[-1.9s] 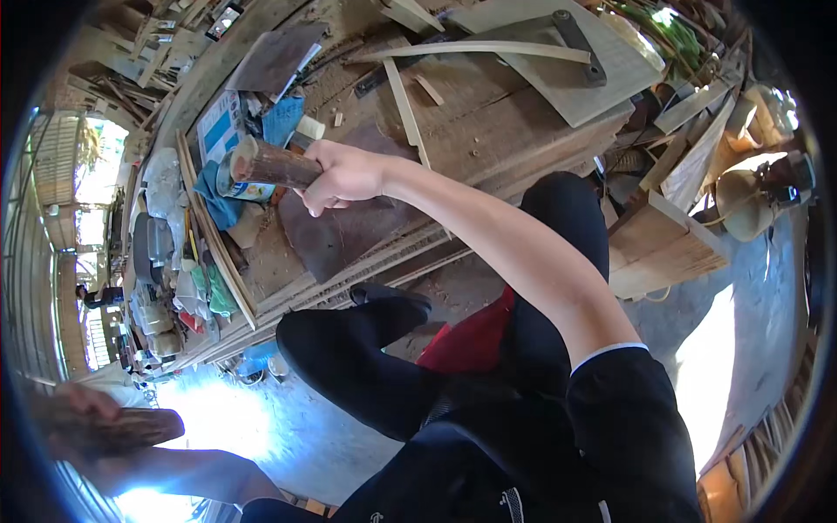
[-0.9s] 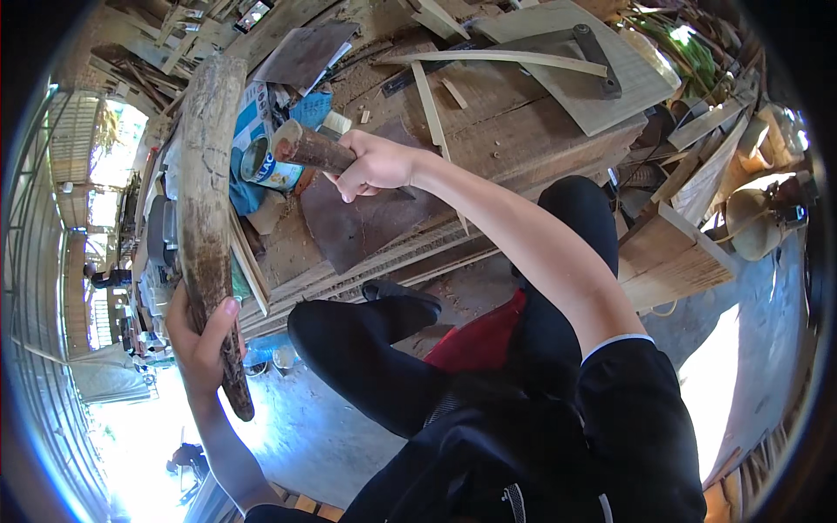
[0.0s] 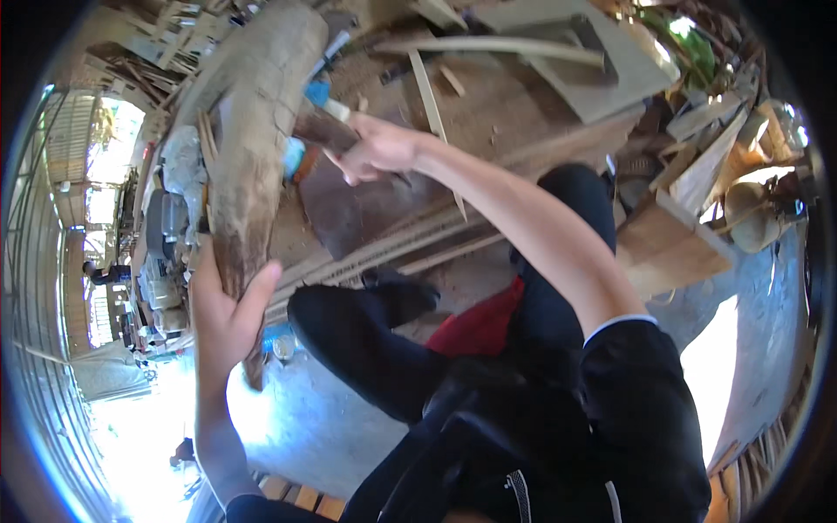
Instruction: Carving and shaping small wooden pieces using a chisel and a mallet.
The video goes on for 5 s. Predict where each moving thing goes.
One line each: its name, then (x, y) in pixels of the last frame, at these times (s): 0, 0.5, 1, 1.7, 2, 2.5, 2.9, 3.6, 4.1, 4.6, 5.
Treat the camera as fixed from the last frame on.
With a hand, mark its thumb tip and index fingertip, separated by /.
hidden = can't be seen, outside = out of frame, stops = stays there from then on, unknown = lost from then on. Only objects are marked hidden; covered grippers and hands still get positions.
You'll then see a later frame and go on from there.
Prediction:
wooden club mallet: (251, 170) (237, 182) (322, 162) (328, 179) stops
wooden-handled chisel: (353, 141) (350, 148) (407, 95) (474, 87) (469, 92) (480, 92) (480, 92) (480, 92) (480, 92) (480, 83) (480, 46)
large brown sandpaper sheet: (360, 199) (360, 199) (360, 199) (360, 199) (360, 199) (360, 199) (360, 199) (353, 175) (342, 165) stops
left hand: (270, 269)/(243, 220) (259, 281)/(240, 247) (348, 184)/(329, 193) (429, 191)/(399, 159) (428, 186)/(391, 156) (422, 168)/(403, 148) (408, 145)/(403, 121) (416, 145)/(420, 120) (397, 153)/(395, 133) (411, 180)/(387, 149) (398, 152)/(358, 121)
right hand: (348, 187)/(347, 174) (331, 173)/(335, 165) (385, 110)/(400, 106) (444, 106)/(455, 98) (432, 108)/(429, 96) (438, 153)/(464, 128) (423, 145)/(446, 148) (424, 167)/(447, 176) (443, 149)/(458, 142) (466, 85)/(476, 69) (441, 29)/(448, 30)

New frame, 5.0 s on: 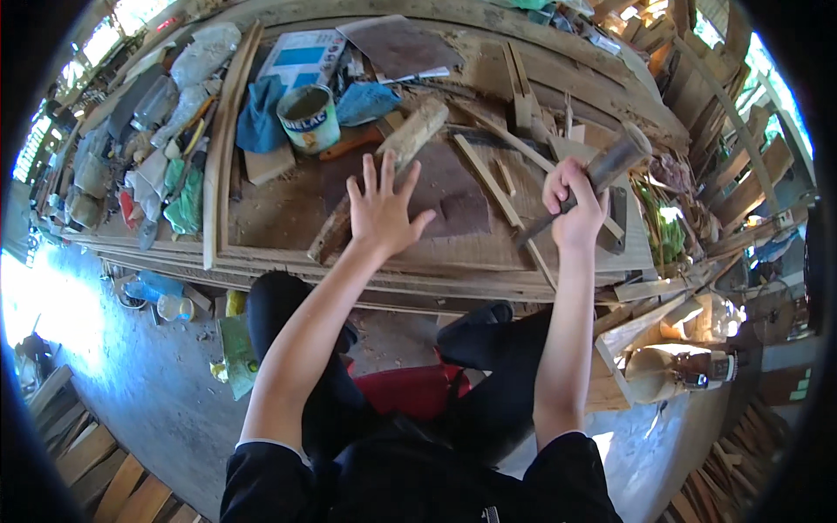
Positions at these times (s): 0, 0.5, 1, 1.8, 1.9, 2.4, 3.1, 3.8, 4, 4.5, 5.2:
wooden club mallet: (385, 165) (385, 165) (385, 165) (385, 165) (382, 169) (392, 35) (441, 173) hidden (365, 145) (309, 111) (363, 174)
wooden-handled chisel: (575, 194) (499, 181) (492, 189) (503, 198) (499, 194) (483, 184) (444, 176) (445, 178) (445, 185) (492, 167) (430, 220)
left hand: (428, 211)/(413, 162) (401, 202)/(379, 159) (404, 191)/(381, 160) (405, 192)/(381, 159) (392, 193)/(367, 164) (401, 114)/(380, 81) (356, 241)/(352, 202) (90, 81)/(165, 43) (310, 233)/(306, 188) (304, 191)/(277, 166) (420, 196)/(398, 156)
right hand: (564, 164)/(565, 166) (473, 170)/(480, 181) (468, 174)/(477, 185) (483, 189)/(495, 197) (474, 190)/(486, 197) (453, 185)/(463, 189) (414, 183)/(423, 184) (409, 183)/(423, 181) (415, 191)/(426, 190) (469, 157)/(476, 168) (454, 199)/(488, 188)

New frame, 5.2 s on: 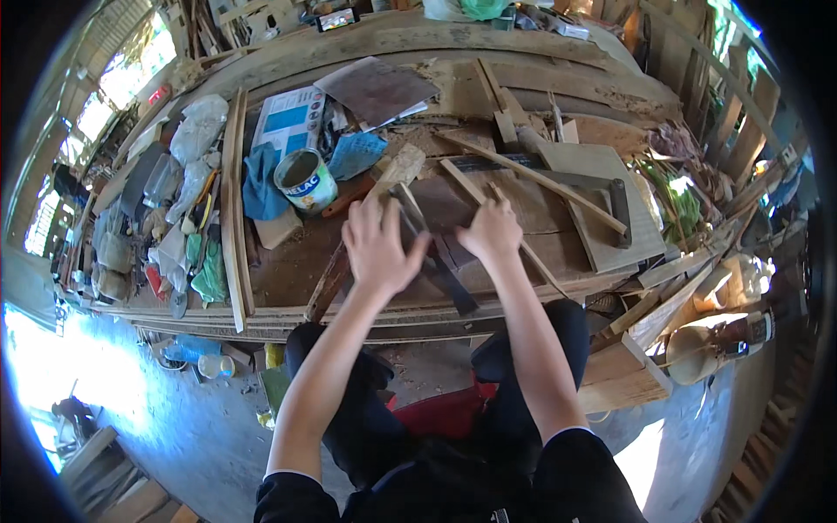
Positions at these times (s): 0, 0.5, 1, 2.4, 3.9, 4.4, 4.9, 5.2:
wooden-handled chisel: (433, 255) (433, 255) (433, 255) (453, 233) (467, 229) (438, 295) (476, 268) (565, 180)
large brown sandpaper sheet: (412, 225) (412, 225) (412, 225) (412, 225) (412, 225) (412, 225) (415, 243) (451, 189)
small sandpaper piece: hidden (460, 246) (643, 284) hidden hidden hidden hidden (330, 229)
left hand: (421, 234)/(392, 200) (440, 242)/(421, 203) (437, 237)/(413, 195) (370, 255)/(348, 243) (349, 257)/(330, 239) (333, 241)/(324, 245) (355, 240)/(350, 242) (330, 225)/(330, 225)
right hand: (455, 228)/(486, 210) (462, 242)/(472, 246) (643, 264)/(650, 256) (440, 233)/(463, 222) (438, 232)/(452, 235) (426, 308)/(409, 276) (468, 270)/(441, 257) (550, 193)/(543, 166)

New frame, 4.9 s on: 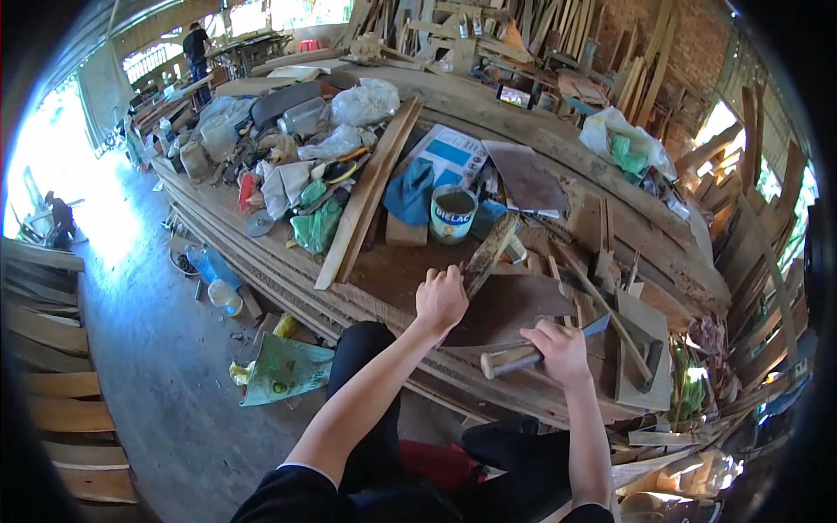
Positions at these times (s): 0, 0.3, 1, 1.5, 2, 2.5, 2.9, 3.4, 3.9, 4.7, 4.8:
wooden-handled chisel: (547, 349) (641, 313) (698, 238) (498, 131) (526, 287) (536, 311) stops
large brown sandpaper sheet: (507, 309) (570, 284) (599, 217) (299, 119) (301, 131) stops
small sandpaper piece: hidden (454, 260) (487, 290) (420, 260) (468, 276) (498, 283) (507, 294) (495, 295) (508, 317) (518, 346) (517, 351)
left hand: (459, 280)/(453, 279) (457, 257)/(454, 257) (473, 307)/(468, 306) (432, 259)/(423, 257) (468, 280)/(461, 277) (500, 315)/(499, 297) (503, 320)/(503, 316) (494, 315)/(496, 311) (499, 330)/(498, 329) (505, 348)/(505, 346) (508, 352)/(510, 350)
right hand: (535, 349)/(528, 328) (629, 317)/(635, 298) (668, 210)/(679, 215) (468, 132)/(484, 143) (511, 296)/(531, 284) (499, 299)/(507, 267) (507, 316)/(507, 278) (496, 330)/(494, 289) (529, 304)/(527, 274) (510, 300)/(516, 325) (503, 306)/(512, 329)

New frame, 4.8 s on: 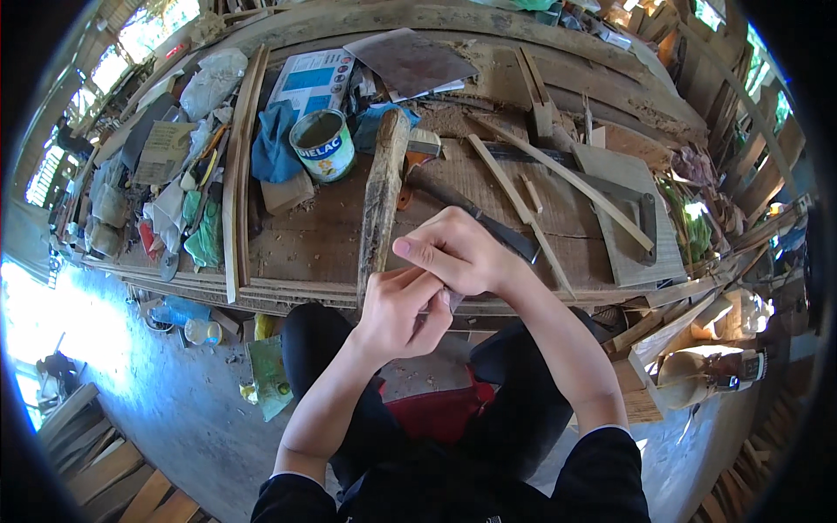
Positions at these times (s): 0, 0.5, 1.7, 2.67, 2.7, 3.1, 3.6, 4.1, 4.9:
small sandpaper piece: (451, 293) hidden (415, 269) (447, 303) (448, 304) (458, 314) (398, 314) (448, 327) (453, 361)
thin straight wooden strip: (524, 213) (524, 213) (524, 213) (524, 213) (524, 213) (524, 213) (523, 212) (524, 277) (517, 329)
left hand: (443, 295)/(442, 294) (474, 321)/(460, 333) (410, 279)/(405, 281) (414, 329)/(395, 337) (379, 309)/(363, 321) (437, 332)/(432, 275) (398, 327)/(402, 313) (451, 337)/(452, 315) (469, 372)/(470, 359)
right hand: (401, 246)/(437, 264) (475, 137)/(481, 171) (416, 286)/(380, 244) (476, 364)/(484, 361) (491, 378)/(495, 375) (463, 305)/(458, 301) (551, 268)/(565, 262) (498, 337)/(497, 342) (543, 317)/(517, 322)

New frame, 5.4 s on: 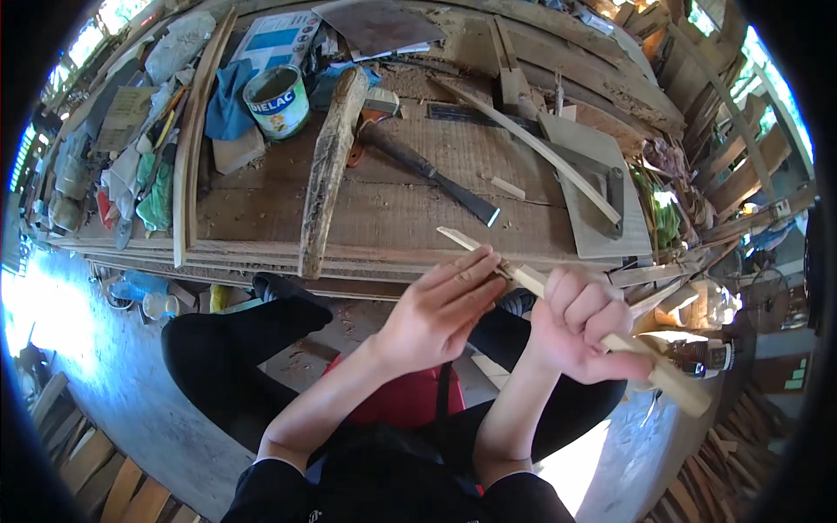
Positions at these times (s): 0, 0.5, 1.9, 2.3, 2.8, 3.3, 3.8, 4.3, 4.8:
small sandpaper piece: (497, 275) (495, 274) (478, 249) (494, 263) (464, 233) (478, 257) (490, 271) (478, 241) (469, 231)
thin straight wooden strip: (569, 301) (542, 274) (530, 281) (523, 281) (512, 287) (503, 287) (486, 292) (514, 285) (525, 292)
left hand: (480, 296)/(496, 274) (487, 284)/(491, 252) (477, 280)/(489, 254) (482, 271)/(492, 258) (467, 255)/(473, 242) (477, 260)/(490, 253) (466, 272)/(478, 264) (468, 253)/(478, 242) (466, 261)/(472, 250)
right hand: (657, 378)/(588, 336) (644, 365)/(576, 324) (619, 383)/(559, 334) (612, 391)/(561, 338) (603, 401)/(556, 348) (531, 406)/(546, 352) (490, 391)/(522, 365) (540, 336)/(539, 337) (548, 313)/(534, 330)

